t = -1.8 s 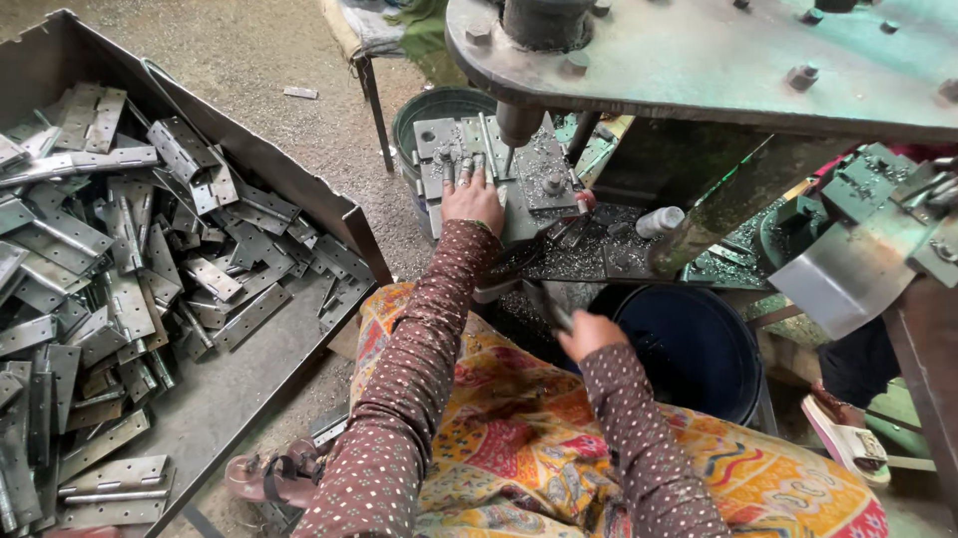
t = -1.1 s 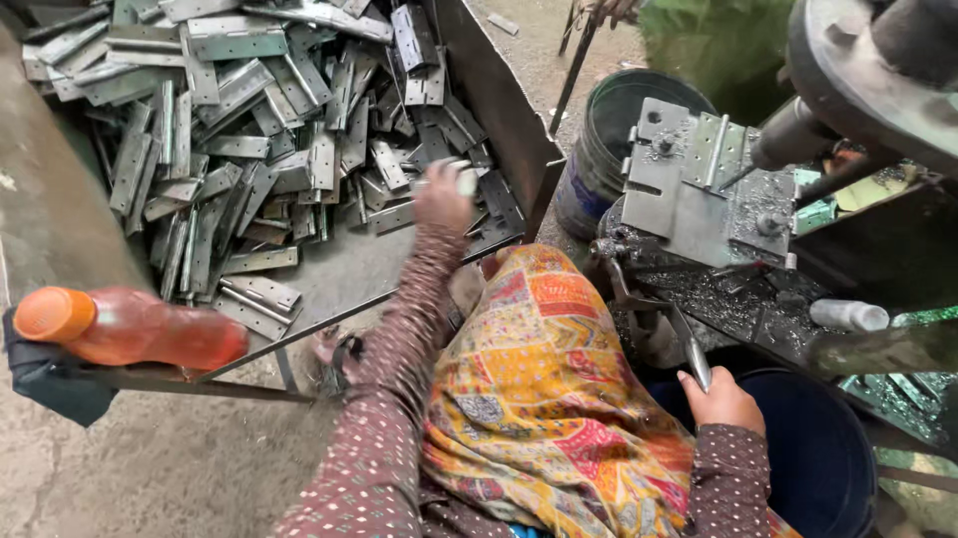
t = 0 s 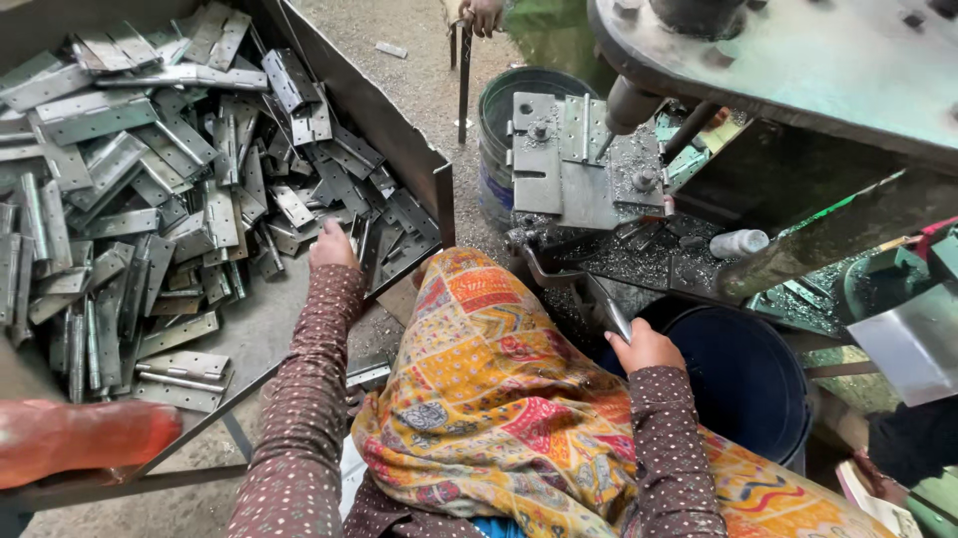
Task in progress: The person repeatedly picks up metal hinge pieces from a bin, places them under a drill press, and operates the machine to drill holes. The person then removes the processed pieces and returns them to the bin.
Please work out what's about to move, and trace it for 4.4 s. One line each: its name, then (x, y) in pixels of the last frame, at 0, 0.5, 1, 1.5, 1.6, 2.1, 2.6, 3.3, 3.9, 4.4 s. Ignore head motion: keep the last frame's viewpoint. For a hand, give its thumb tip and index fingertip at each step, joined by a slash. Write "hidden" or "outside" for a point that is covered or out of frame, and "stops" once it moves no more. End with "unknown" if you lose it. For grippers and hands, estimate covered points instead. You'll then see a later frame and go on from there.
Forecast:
metal drill press lever: (611, 311) (611, 316) (607, 308) (618, 295) (617, 294) (598, 316) (595, 323) (596, 314) (597, 314) (618, 293)
steel hinge: (368, 247) (372, 254) (510, 161) (587, 198) (586, 184) (584, 176) (578, 166) (581, 144) (578, 129) (586, 141)
left hand: (338, 253)/(328, 237) (356, 252)/(349, 250) (494, 164)/(485, 143) (603, 238)/(579, 220) (590, 221)/(577, 203) (581, 219)/(574, 205) (578, 199)/(572, 186) (576, 187)/(572, 182) (572, 174)/(567, 169) (588, 197)/(575, 202)
right hand: (606, 335)/(631, 341) (606, 332)/(631, 338) (608, 332)/(630, 335) (616, 318)/(638, 317) (615, 317)/(638, 317) (599, 338)/(617, 333) (598, 344)/(614, 340) (599, 338)/(615, 336) (597, 337)/(614, 335) (623, 306)/(645, 312)

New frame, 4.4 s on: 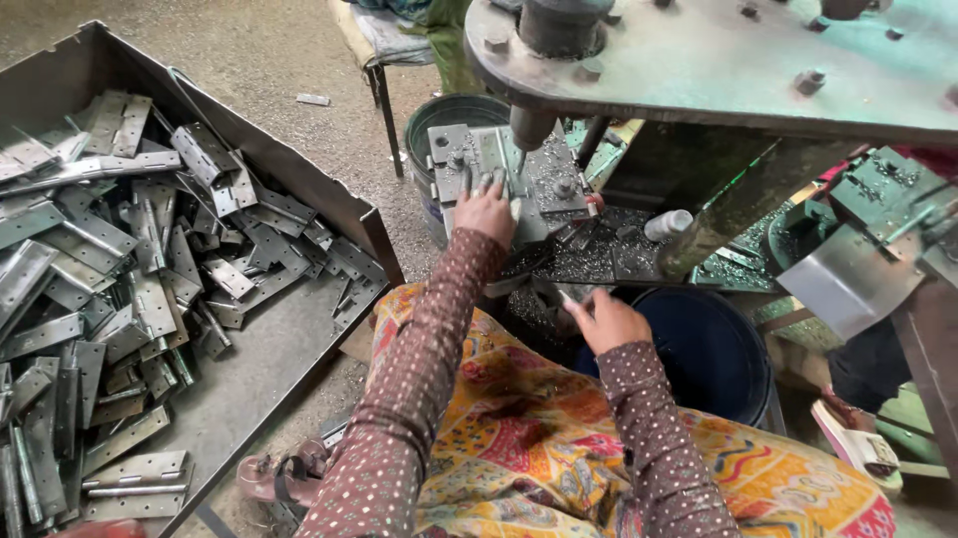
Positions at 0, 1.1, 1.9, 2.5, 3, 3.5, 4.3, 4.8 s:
metal drill press lever: (566, 299) (570, 300) (552, 326) (556, 326) (560, 303) (563, 317) (574, 324) (574, 315)
steel hinge: (500, 161) (473, 191) (505, 199) (497, 181) (495, 165) (502, 166) (495, 158) (495, 158)
left hand: (514, 214)/(504, 221) (483, 226)/(451, 201) (511, 244)/(501, 223) (499, 225)/(493, 208) (504, 207)/(500, 199) (503, 220)/(500, 209) (417, 233)/(412, 213) (259, 279)/(236, 277)
right hand: (572, 311)/(595, 312) (579, 294)/(597, 293) (556, 348)/(574, 336) (556, 351)/(574, 342) (558, 329)/(580, 320) (563, 341)/(581, 328) (573, 349)/(599, 350) (577, 341)/(602, 345)

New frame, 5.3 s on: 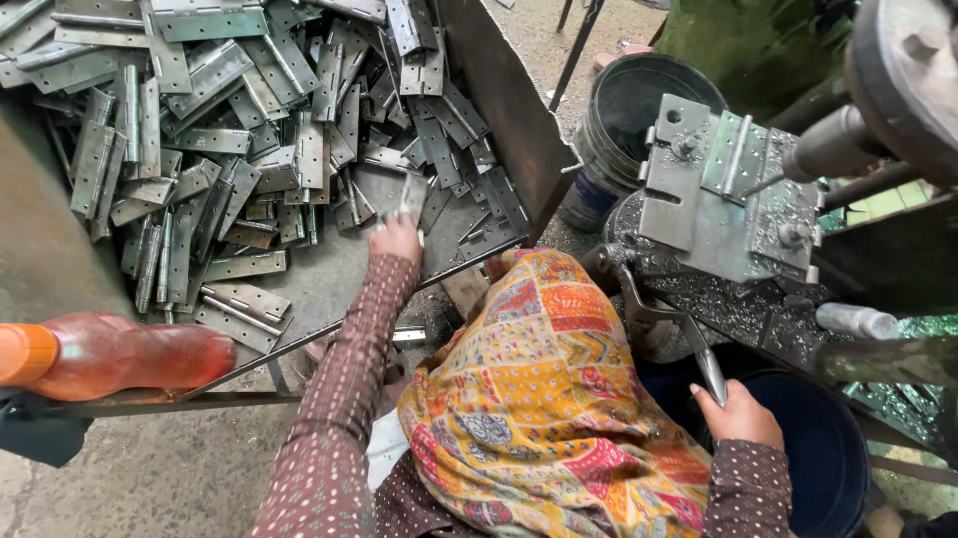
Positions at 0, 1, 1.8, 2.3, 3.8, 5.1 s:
metal drill press lever: (705, 362) (703, 374) (711, 360) (670, 368) (668, 369) (736, 367)
steel hinge: (410, 199) (389, 241) (749, 262) (752, 231) (744, 188) (773, 301)
left hand: (409, 228)/(400, 221) (414, 238)/(392, 224) (708, 301)/(702, 251) (704, 272)/(698, 244) (693, 234)/(690, 215) (713, 308)/(715, 279)
right hand: (695, 387)/(720, 402) (694, 394)/(719, 406) (698, 386)/(719, 390) (664, 391)/(685, 388) (659, 387)/(677, 390) (767, 354)/(792, 355)

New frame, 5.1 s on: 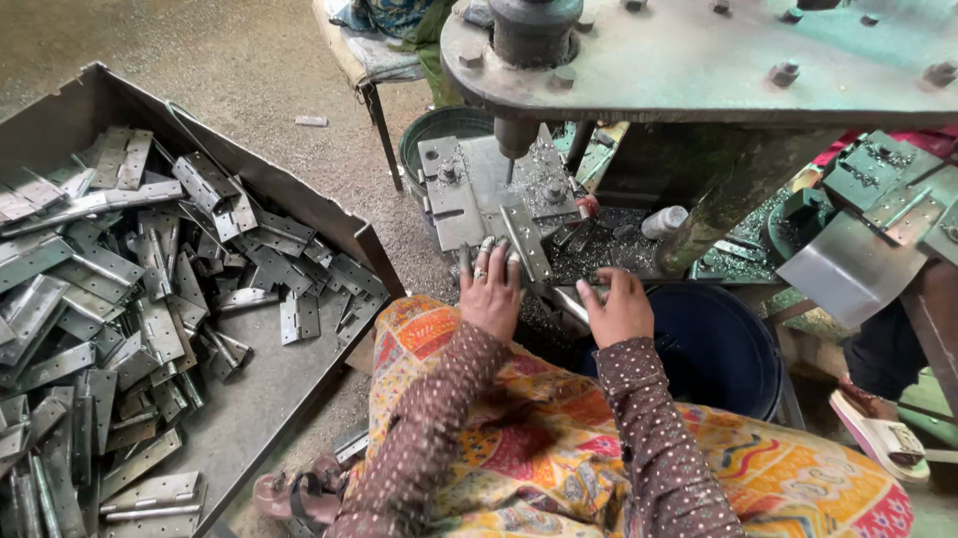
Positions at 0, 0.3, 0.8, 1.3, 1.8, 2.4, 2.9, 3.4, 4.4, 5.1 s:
metal drill press lever: (569, 303) (561, 305) (561, 300) (556, 300) (556, 316) (551, 331) (560, 303) (562, 315) stops
steel hinge: (516, 245) (529, 248) (461, 190) (503, 211) (498, 192) (489, 191) (490, 171) (495, 175) (480, 155) (480, 155)
steel hinge: (299, 317) (299, 317) (299, 317) (299, 317) (299, 317) (299, 317) (299, 317) (299, 317) (288, 309) (286, 332)
left hand: (519, 270)/(509, 248) (536, 258)/(513, 248) (478, 219)/(475, 192) (520, 252)/(499, 225) (508, 243)/(491, 220) (498, 224)/(488, 207) (499, 211)/(495, 206) (500, 222)/(495, 221) (314, 300)/(293, 288) (309, 348)/(296, 348)
right hand: (579, 282)/(601, 273) (583, 278)/(606, 267) (579, 285)/(598, 275) (555, 317)/(582, 317) (562, 348)/(576, 339) (558, 344)/(576, 338) (566, 328)/(586, 322) (565, 341)/(583, 332) (567, 345)/(591, 343) (567, 343)/(591, 342)

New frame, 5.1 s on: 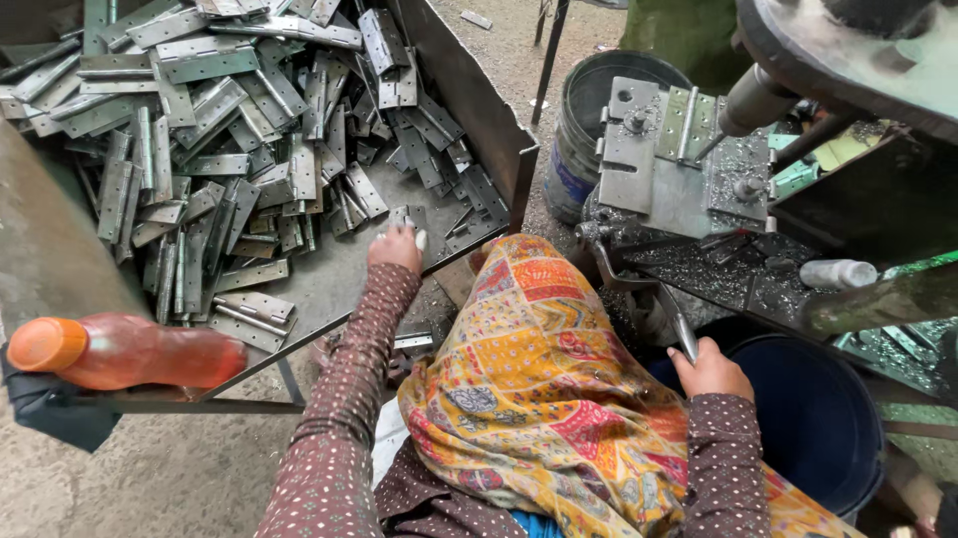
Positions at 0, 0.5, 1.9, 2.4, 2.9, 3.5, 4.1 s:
metal drill press lever: (681, 327) (678, 331) (666, 325) (679, 309) (656, 328) stops
steel hinge: (407, 224) (397, 242) (689, 186) (679, 173) (679, 166) (688, 146) (689, 126)
left hand: (418, 247)/(406, 242) (388, 223)/(387, 200) (660, 233)/(657, 216) (653, 217)/(646, 208) (658, 217)/(650, 206) (651, 210)/(644, 201) (647, 182)/(655, 172)
right hand: (672, 350)/(696, 359) (672, 350)/(693, 361) (661, 351)/(680, 350) (674, 339)/(696, 343) (651, 358)/(673, 356) (651, 354)/(668, 358) (648, 346)/(672, 346)

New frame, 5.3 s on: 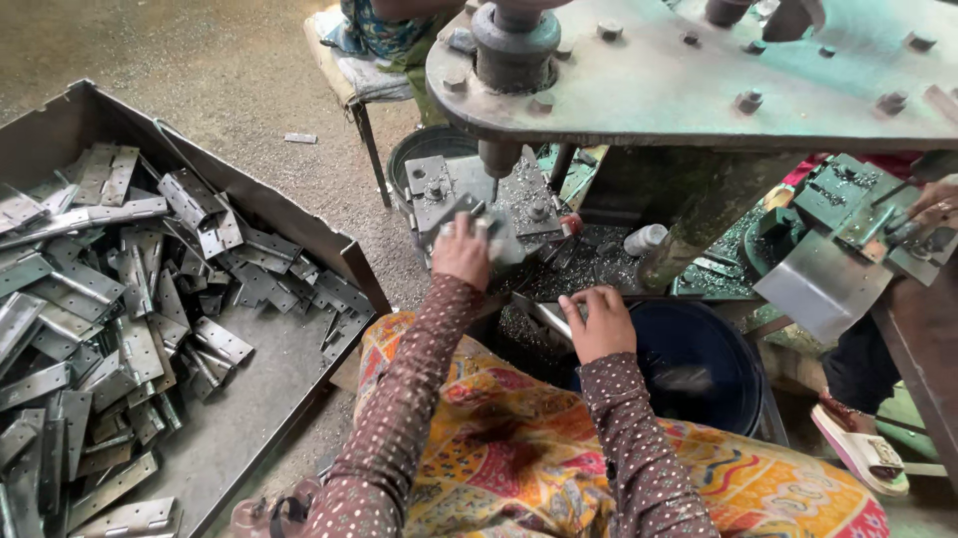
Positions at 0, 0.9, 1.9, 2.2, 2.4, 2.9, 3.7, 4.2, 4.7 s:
metal drill press lever: (548, 317) (545, 341) (549, 323) (548, 353) (547, 337) (541, 348) (544, 339) (547, 334) (552, 319)
steel hinge: (467, 221) (460, 186) (480, 207) (480, 213) (483, 202) (481, 210) (476, 185) (472, 173) (470, 176)
left hand: (470, 249)/(473, 221) (470, 240)/(455, 211) (495, 243)/(483, 239) (504, 245)/(489, 227) (495, 243)/(487, 243) (490, 247)/(482, 238) (483, 238)/(478, 231) (481, 213)/(476, 212) (482, 223)/(479, 226)
right hand: (564, 297)/(581, 301) (549, 359)/(564, 343) (559, 350)/(575, 342) (554, 368)/(567, 354) (554, 361)/(570, 357) (547, 370)/(564, 361) (551, 363)/(566, 357) (554, 355)/(573, 348) (560, 345)/(578, 341)

